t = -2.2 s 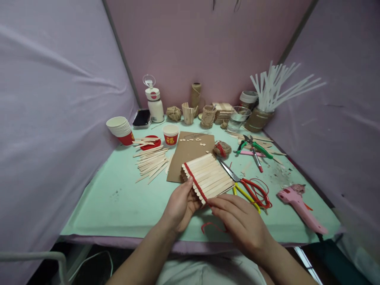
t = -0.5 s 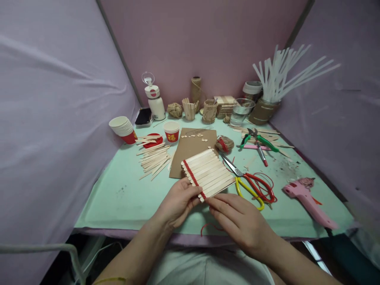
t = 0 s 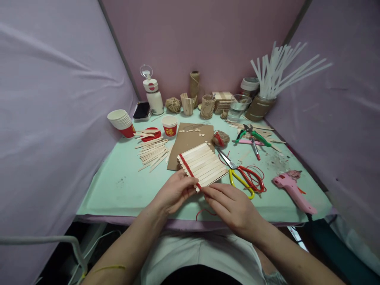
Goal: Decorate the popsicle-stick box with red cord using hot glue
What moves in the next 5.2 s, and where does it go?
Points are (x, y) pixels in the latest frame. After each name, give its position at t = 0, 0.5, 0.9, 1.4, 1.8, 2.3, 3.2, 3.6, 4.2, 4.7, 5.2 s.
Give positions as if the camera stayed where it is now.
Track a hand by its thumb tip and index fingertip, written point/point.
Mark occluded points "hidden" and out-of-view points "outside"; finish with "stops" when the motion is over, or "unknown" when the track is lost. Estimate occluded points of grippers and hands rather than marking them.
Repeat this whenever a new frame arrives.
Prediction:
popsicle-stick box: (202, 166) (203, 167) (203, 166) (202, 167) (202, 167) (211, 164) (212, 172) (212, 182) (202, 202) (196, 206) (199, 207)
red decorative cord: (191, 172) (190, 173) (190, 172) (192, 173) (192, 175) (203, 167) (203, 165) (203, 168) (191, 175) (186, 178) (198, 176)
left hand: (202, 179)/(201, 170) (205, 181)/(204, 171) (207, 186)/(202, 171) (197, 167)/(194, 179) (204, 198)/(205, 193) (209, 177)/(211, 184) (213, 165)/(211, 169) (207, 163)/(206, 165) (204, 170)/(203, 172) (181, 170)/(187, 166) (193, 171)/(193, 172)
right hand: (210, 202)/(203, 199) (211, 203)/(204, 199) (211, 202)/(203, 200) (212, 202)/(205, 199) (213, 203)/(204, 196) (215, 179)/(209, 172) (216, 172)/(212, 160) (214, 168)/(205, 155) (209, 185)/(197, 176) (201, 193)/(190, 180) (215, 193)/(204, 179)

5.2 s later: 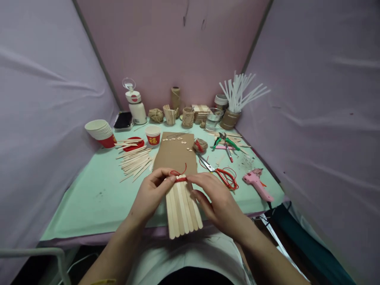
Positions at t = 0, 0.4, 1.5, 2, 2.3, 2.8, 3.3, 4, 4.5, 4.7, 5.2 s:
popsicle-stick box: (182, 207) (182, 209) (177, 199) (177, 201) (175, 202) (174, 203) stops
scissors with red and yellow handles: (217, 173) (215, 174) (216, 175) (226, 177) (237, 188) (213, 216) (204, 208) (198, 206) (198, 206) (197, 207) (197, 211)
red decorative cord: (180, 180) (178, 179) (174, 173) (172, 176) (171, 176) (169, 177) (166, 177) (165, 176) (165, 177) (165, 177) (170, 177)
long thin red cord strand: (230, 174) (230, 174) (230, 174) (212, 171) (217, 178) stops
left hand: (176, 176)/(176, 177) (172, 173)/(171, 175) (166, 167)/(164, 169) (165, 169)/(165, 170) (164, 170)/(164, 171) (163, 172)/(164, 175) (164, 174)/(164, 174) (164, 175)/(164, 176) (163, 175)/(164, 175) stops
right hand: (195, 192)/(184, 181) (232, 176)/(223, 174) (222, 182)/(222, 179) (224, 188)/(225, 178) (229, 196)/(226, 191) (213, 202)/(208, 253) (200, 197)/(198, 237) (196, 193)/(193, 233) (195, 196)/(194, 232) (196, 195)/(198, 230) (191, 203)/(200, 234)

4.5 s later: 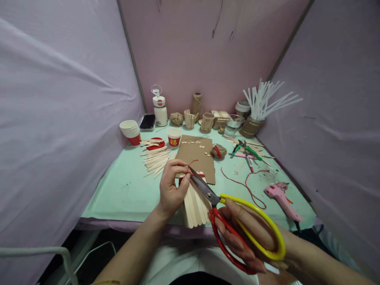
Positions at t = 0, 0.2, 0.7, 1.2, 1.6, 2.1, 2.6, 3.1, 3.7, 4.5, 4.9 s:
popsicle-stick box: (196, 203) (196, 203) (196, 203) (197, 200) (197, 200) (197, 203) (204, 199) (198, 201) (198, 202) (206, 198) (204, 198)
scissors with red and yellow handles: (223, 207) (223, 208) (222, 212) (254, 205) (244, 173) (242, 172) (238, 177) (238, 177) (238, 177) (240, 176) (246, 184)
red decorative cord: (190, 176) (190, 176) (195, 176) (191, 177) (191, 177) (193, 178) (193, 180) (190, 185) (190, 185) (194, 179) (193, 179)
short red cord snippet: hidden hidden (190, 169) (175, 146) (204, 155) stops
left hand: (188, 174)/(189, 174) (187, 173)/(189, 173) (186, 172)/(187, 173) (174, 147)/(174, 150) (189, 140)/(192, 144) (191, 183)/(191, 186) (196, 187)/(196, 191) (196, 188)/(196, 191) (197, 190)/(199, 193) (193, 182)/(195, 185) (193, 183)/(190, 175)
right hand: (219, 198)/(218, 232) (222, 196)/(222, 231) (216, 203)/(224, 236) (254, 203)/(255, 242) (240, 177)/(246, 182) (243, 176)/(247, 176) (220, 184)/(211, 173) (205, 192)/(193, 177) (204, 197)/(195, 178) (245, 183)/(247, 183) (250, 190)/(255, 191)

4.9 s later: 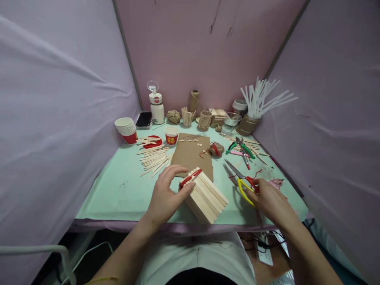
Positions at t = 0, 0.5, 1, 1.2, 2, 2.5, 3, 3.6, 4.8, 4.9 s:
left hand: (192, 181)/(188, 173) (192, 174)/(194, 176) (190, 174)/(191, 176) (190, 174)/(192, 177) (188, 166)/(189, 167) (190, 170)/(190, 170) (190, 170)/(191, 171) (189, 170)/(190, 171) (187, 168)/(189, 171) (186, 168)/(188, 171)

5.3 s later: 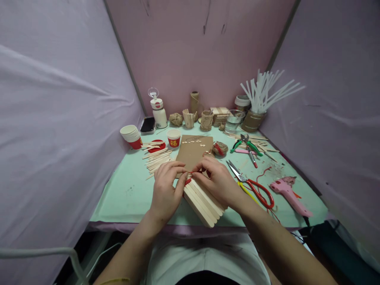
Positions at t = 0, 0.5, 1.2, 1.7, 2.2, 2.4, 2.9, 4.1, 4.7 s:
red decorative cord: (189, 180) (190, 180) (191, 177) (192, 177) (195, 172) (195, 172) (194, 173) (193, 178) (192, 179)
left hand: (185, 173)/(187, 174) (186, 176)/(188, 175) (189, 174)/(190, 174) (190, 171)/(191, 172) (189, 171)/(191, 173) (189, 170)/(191, 172) (189, 171)/(191, 171) (191, 179)/(190, 179) (189, 177)/(190, 179)
right hand: (194, 172)/(195, 176) (194, 172)/(195, 175) (197, 172)/(195, 175) (199, 170)/(198, 172) (199, 165)/(198, 170) (199, 165)/(197, 171) (196, 168)/(195, 172) (196, 174)/(193, 178) (194, 176)/(195, 182)

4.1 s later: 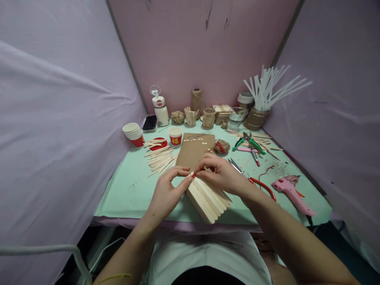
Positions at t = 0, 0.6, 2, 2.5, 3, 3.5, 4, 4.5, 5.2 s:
left hand: (192, 176)/(191, 176) (190, 175)/(191, 176) (190, 171)/(193, 174) (185, 168)/(187, 172) (229, 203)/(228, 206) (190, 172)/(190, 173) (195, 175)/(192, 176) (192, 177)/(190, 183) (192, 178)/(190, 182)

